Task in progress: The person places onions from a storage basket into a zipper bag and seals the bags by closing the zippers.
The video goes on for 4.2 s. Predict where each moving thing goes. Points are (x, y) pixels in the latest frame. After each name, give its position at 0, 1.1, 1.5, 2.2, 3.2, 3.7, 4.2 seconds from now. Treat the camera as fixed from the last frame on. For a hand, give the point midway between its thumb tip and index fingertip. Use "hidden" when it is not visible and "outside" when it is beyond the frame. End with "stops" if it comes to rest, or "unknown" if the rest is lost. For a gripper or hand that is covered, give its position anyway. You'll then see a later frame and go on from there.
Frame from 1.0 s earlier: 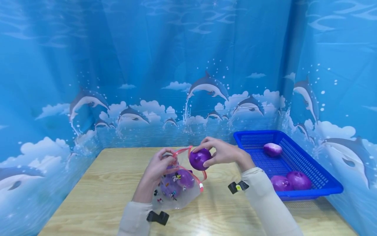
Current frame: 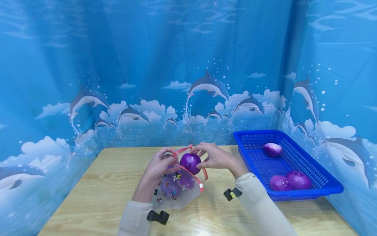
dark purple onion: (190, 164) (178, 175) stops
right hand: (193, 161) (186, 168) (191, 165) (223, 145) (254, 147) (267, 166) (275, 174)

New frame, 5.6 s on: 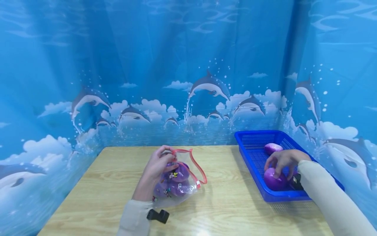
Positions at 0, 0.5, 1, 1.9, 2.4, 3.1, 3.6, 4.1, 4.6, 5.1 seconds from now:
round purple onion: (275, 179) (274, 179) (267, 173) (272, 180) (270, 161) (253, 154) (241, 155) (231, 157) (222, 159) (213, 159)
right hand: (271, 174) (269, 174) (269, 161) (266, 176) (265, 158) (248, 151) (236, 153) (226, 154) (216, 157) (207, 157)

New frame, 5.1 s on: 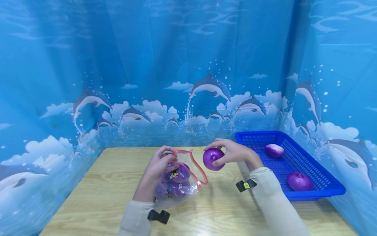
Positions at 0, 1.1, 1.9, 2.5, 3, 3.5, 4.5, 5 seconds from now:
clear zipper bag with red rim: (180, 179) (179, 180) (179, 180) (178, 181) (174, 181) stops
round purple onion: (214, 159) (198, 163) (194, 163) (190, 168) (183, 177) hidden hidden hidden
right hand: (208, 158) (194, 161) (193, 161) (189, 167) (187, 174) (190, 182) (203, 167) (218, 155)

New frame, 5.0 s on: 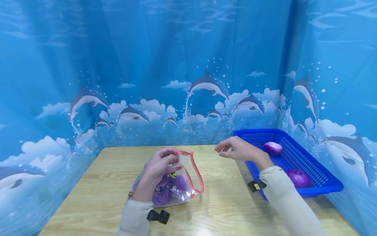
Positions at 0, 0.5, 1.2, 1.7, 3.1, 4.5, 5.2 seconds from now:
round purple onion: (299, 179) (299, 179) (299, 179) (299, 179) (281, 169) (251, 153) (233, 157)
right hand: (216, 154) (234, 147) (275, 157) (288, 165) (275, 163) (245, 148) (226, 152)

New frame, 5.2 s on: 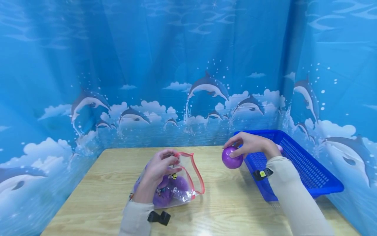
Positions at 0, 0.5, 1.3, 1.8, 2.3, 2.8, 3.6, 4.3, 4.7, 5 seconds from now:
round purple onion: (233, 157) (219, 161) (205, 166) (200, 165) (196, 166) (189, 173) (185, 172) hidden hidden hidden
right hand: (226, 153) (213, 157) (199, 161) (194, 160) (190, 163) (191, 163) (187, 168) (185, 175) (186, 175) (192, 168)

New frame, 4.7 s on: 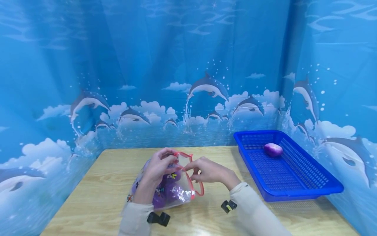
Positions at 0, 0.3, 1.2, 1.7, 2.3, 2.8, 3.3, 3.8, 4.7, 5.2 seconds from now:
purple and white onion: (273, 150) (273, 150) (273, 150) (273, 150) (271, 149) (269, 153) (264, 148) (258, 144) (243, 141) (233, 145)
right hand: (186, 176) (192, 169) (236, 143) (259, 144) (269, 150) (268, 154) (261, 146) (255, 141) (241, 139) (233, 143)

